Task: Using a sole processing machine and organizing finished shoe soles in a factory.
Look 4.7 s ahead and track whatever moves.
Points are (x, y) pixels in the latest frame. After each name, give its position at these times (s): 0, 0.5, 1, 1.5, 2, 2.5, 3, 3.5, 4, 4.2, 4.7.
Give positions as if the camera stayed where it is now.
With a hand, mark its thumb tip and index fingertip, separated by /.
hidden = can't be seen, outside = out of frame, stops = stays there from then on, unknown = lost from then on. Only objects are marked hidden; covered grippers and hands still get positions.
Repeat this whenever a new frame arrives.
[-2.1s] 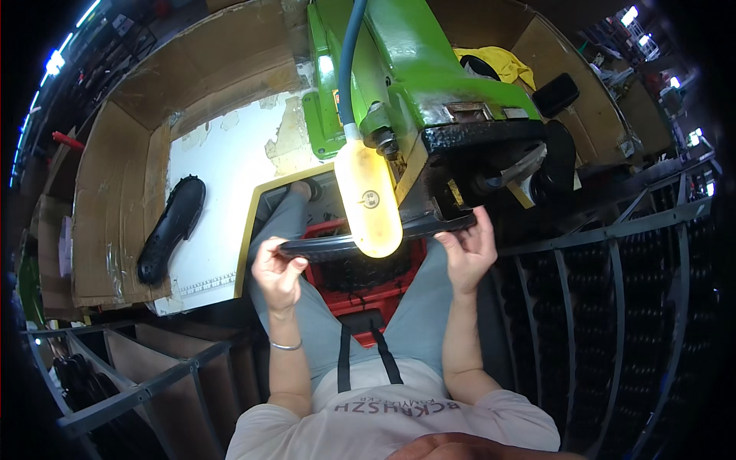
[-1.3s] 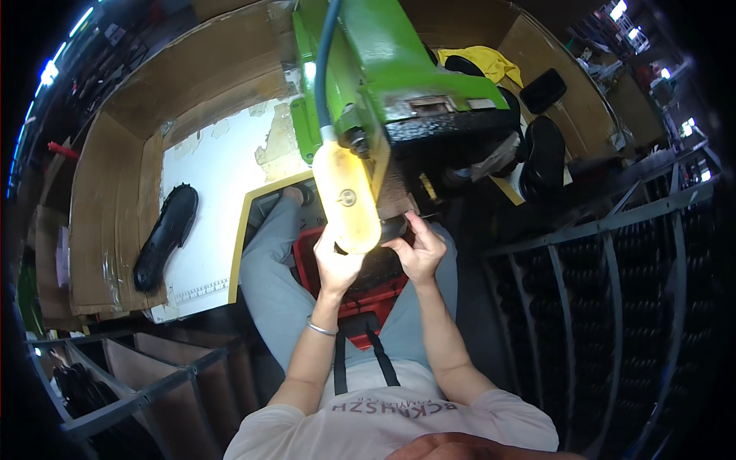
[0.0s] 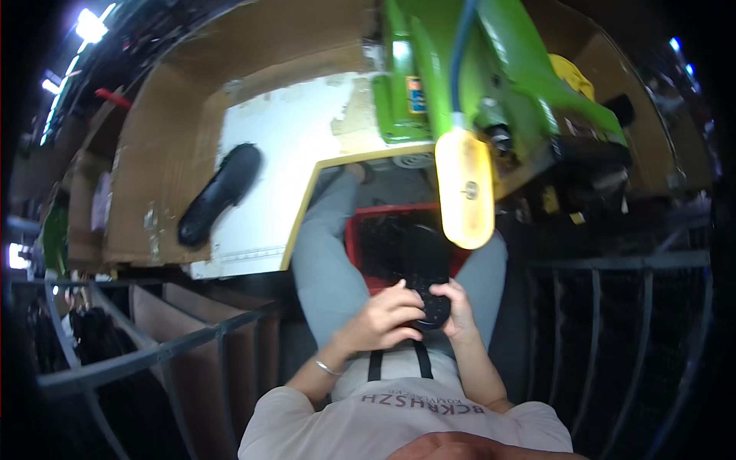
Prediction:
black shoe sole: (425, 276) (614, 214) (617, 170) stops
black shoe sole: (222, 193) (239, 192) (293, 203) (474, 241) (416, 226) (415, 240) (459, 223) (469, 224) (464, 227) (411, 228) (485, 225)
left hand: (410, 329)/(411, 309) (237, 235)/(215, 226) (283, 265)/(273, 249) (421, 271)/(411, 249) (379, 246)/(365, 227) (383, 255)/(374, 234) (447, 238)/(440, 221) (451, 237)/(438, 221) (369, 238)/(347, 225) (343, 243)/(327, 232) (427, 240)/(401, 215)
right hand: (437, 286)/(430, 265) (616, 248)/(627, 223) (626, 200)/(641, 195) (521, 240)/(544, 204) (490, 219)/(517, 186) (444, 232)/(486, 202) (451, 233)/(460, 213) (503, 230)/(521, 217) (493, 238)/(524, 211) (464, 239)/(497, 213) (524, 233)/(560, 219)

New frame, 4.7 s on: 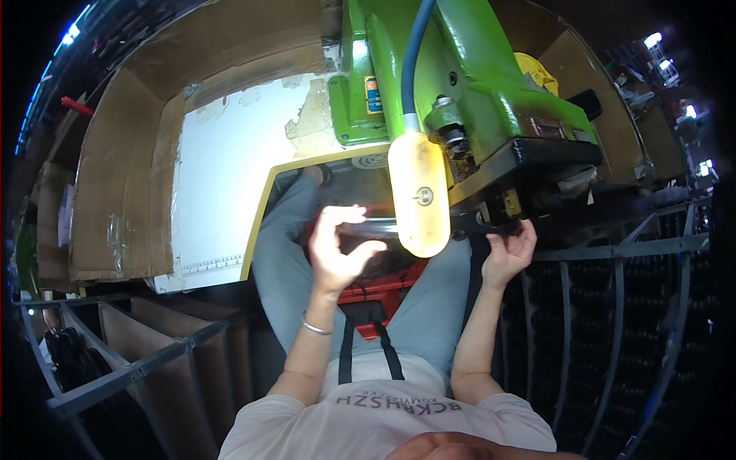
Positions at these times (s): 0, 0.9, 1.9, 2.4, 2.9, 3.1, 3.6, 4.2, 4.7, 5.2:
black shoe sole: (443, 225) (379, 231) (409, 227) (461, 226) (445, 222) (452, 222) (369, 229) (447, 221) (364, 229) (381, 237)
left hand: (384, 244)/(357, 219) (340, 239)/(304, 215) (411, 238)/(389, 220) (421, 246)/(400, 223) (414, 243)/(391, 214) (393, 240)/(385, 220) (311, 253)/(293, 237) (379, 251)/(354, 228) (306, 249)/(284, 234) (347, 249)/(331, 236)
right hand: (485, 231)/(522, 214) (459, 229)/(494, 204) (430, 230)/(434, 209) (504, 223)/(526, 221) (482, 223)/(502, 219) (503, 224)/(531, 222) (422, 228)/(466, 201) (475, 220)/(515, 207) (411, 230)/(459, 206) (404, 242)/(459, 220)

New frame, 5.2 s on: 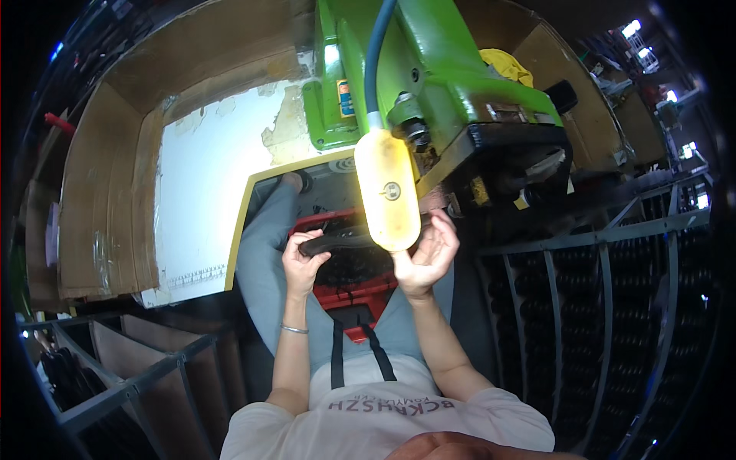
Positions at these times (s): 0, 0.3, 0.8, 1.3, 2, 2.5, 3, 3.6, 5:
black shoe sole: (559, 157) (559, 157) (559, 157) (559, 157) (559, 157) (559, 157) (559, 157) (550, 151) (525, 324)
black shoe sole: (363, 238) (398, 229) (419, 219) (350, 231) (536, 176) (523, 123) (523, 123) (523, 123) (541, 286)
stacks of black shoe soles: (558, 164) (558, 164) (558, 164) (558, 164) (558, 164) (558, 164) (558, 164) (533, 152) (549, 319)
left hand: (331, 252)/(314, 240) (356, 254)/(328, 235) (379, 243)/(355, 227) (306, 249)/(283, 234) (382, 296)/(375, 275) (192, 287)/(206, 278) (194, 281)/(204, 266) (473, 165)/(472, 165) (523, 297)/(521, 291)
right hand: (386, 242)/(439, 217) (470, 225)/(495, 198) (496, 201)/(509, 177) (408, 222)/(438, 191) (539, 192)/(548, 171) (533, 143)/(536, 139) (528, 168)/(537, 160) (549, 166)/(576, 170) (539, 344)/(536, 337)

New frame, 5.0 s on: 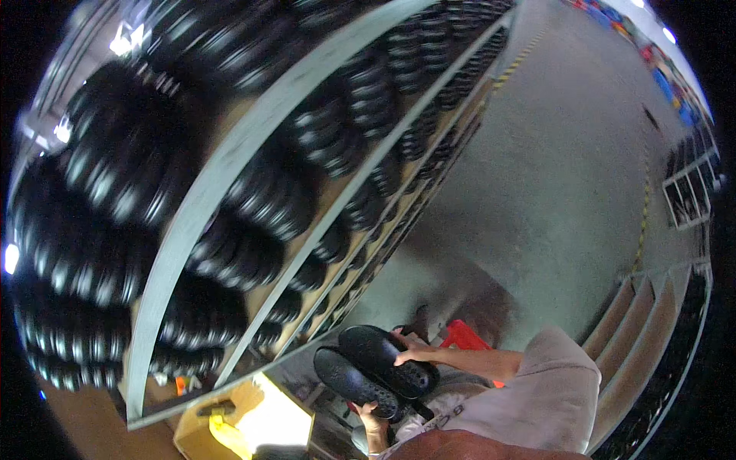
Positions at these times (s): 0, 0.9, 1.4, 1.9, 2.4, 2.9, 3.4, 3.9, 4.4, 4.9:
black shoe sole: (385, 358) (511, 156) (483, 110) hidden hidden hidden hidden hidden hidden hidden
black shoe sole: (354, 382) (479, 158) (469, 124) hidden hidden hidden hidden hidden hidden hidden
stacks of black shoe soles: (374, 371) (501, 148) (483, 101) hidden hidden hidden hidden hidden hidden hidden
stacks of black shoe soles: (263, 424) (263, 424) (263, 424) (263, 424) (263, 424) (263, 424) (292, 397) (304, 343) (395, 274) (449, 228)
left hand: (374, 406)/(366, 387) (480, 180)/(474, 171) (458, 122)/(454, 124) (478, 130)/(468, 133) (471, 296)/(468, 299) (399, 364)/(400, 358) (278, 439)/(286, 433) (309, 379)/(312, 380) (417, 292)/(412, 288) (478, 199)/(477, 195)
right hand: (397, 365)/(389, 333) (519, 171)/(517, 161) (476, 101)/(473, 100) (484, 86)/(485, 90) (471, 97)/(475, 108) (369, 247)/(372, 247) (261, 402)/(263, 392) (282, 342)/(270, 345) (403, 249)/(379, 256) (488, 169)/(472, 160)

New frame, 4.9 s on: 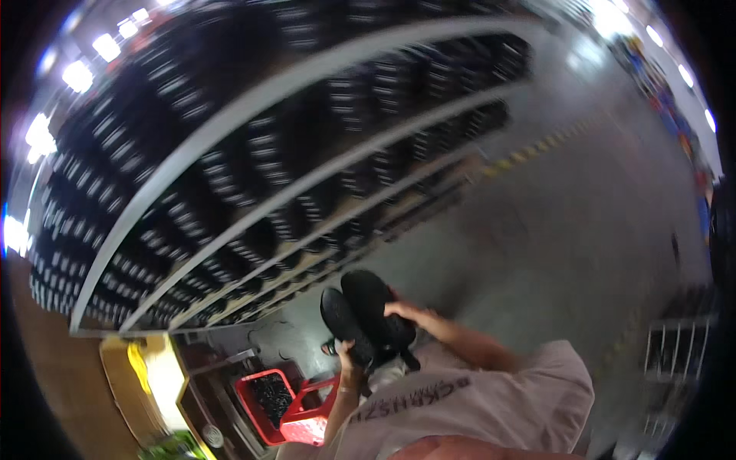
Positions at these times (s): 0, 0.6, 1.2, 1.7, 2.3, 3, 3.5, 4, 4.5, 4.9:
stacks of black shoe soles: (366, 319) (501, 207) (485, 183) (485, 182) (485, 174) (472, 160) (467, 148) hidden hidden hidden
left hand: (352, 340)/(359, 332) (482, 219)/(487, 220) (461, 185)/(464, 184) (463, 165)/(467, 170) (458, 163)/(462, 167) (462, 172)/(458, 178) (461, 181)/(453, 187) (510, 262)/(507, 264) (476, 255)/(481, 257) (446, 173)/(441, 184)
right hand: (386, 310)/(383, 286) (529, 209)/(523, 197) (493, 179)/(495, 176) (488, 167)/(493, 166) (477, 159)/(477, 163) (459, 138)/(462, 142) (462, 126)/(465, 135) (502, 215)/(503, 218) (475, 181)/(474, 183) (464, 155)/(459, 161)

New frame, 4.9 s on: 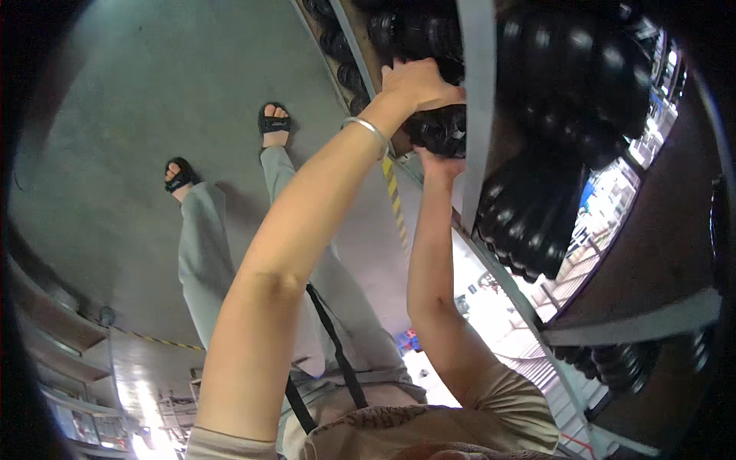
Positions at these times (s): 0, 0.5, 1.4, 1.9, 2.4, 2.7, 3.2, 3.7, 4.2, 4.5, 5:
stacks of rough-edged black soles: (440, 124) (443, 125) (330, 186) hidden hidden hidden hidden hidden hidden hidden hidden
left hand: (466, 100)/(426, 75) (450, 110)/(423, 71) (285, 206)/(289, 137) unknown
right hand: (474, 145)/(454, 125) (473, 155)/(448, 130) (377, 226)/(357, 205) (91, 440)/(73, 393) unknown

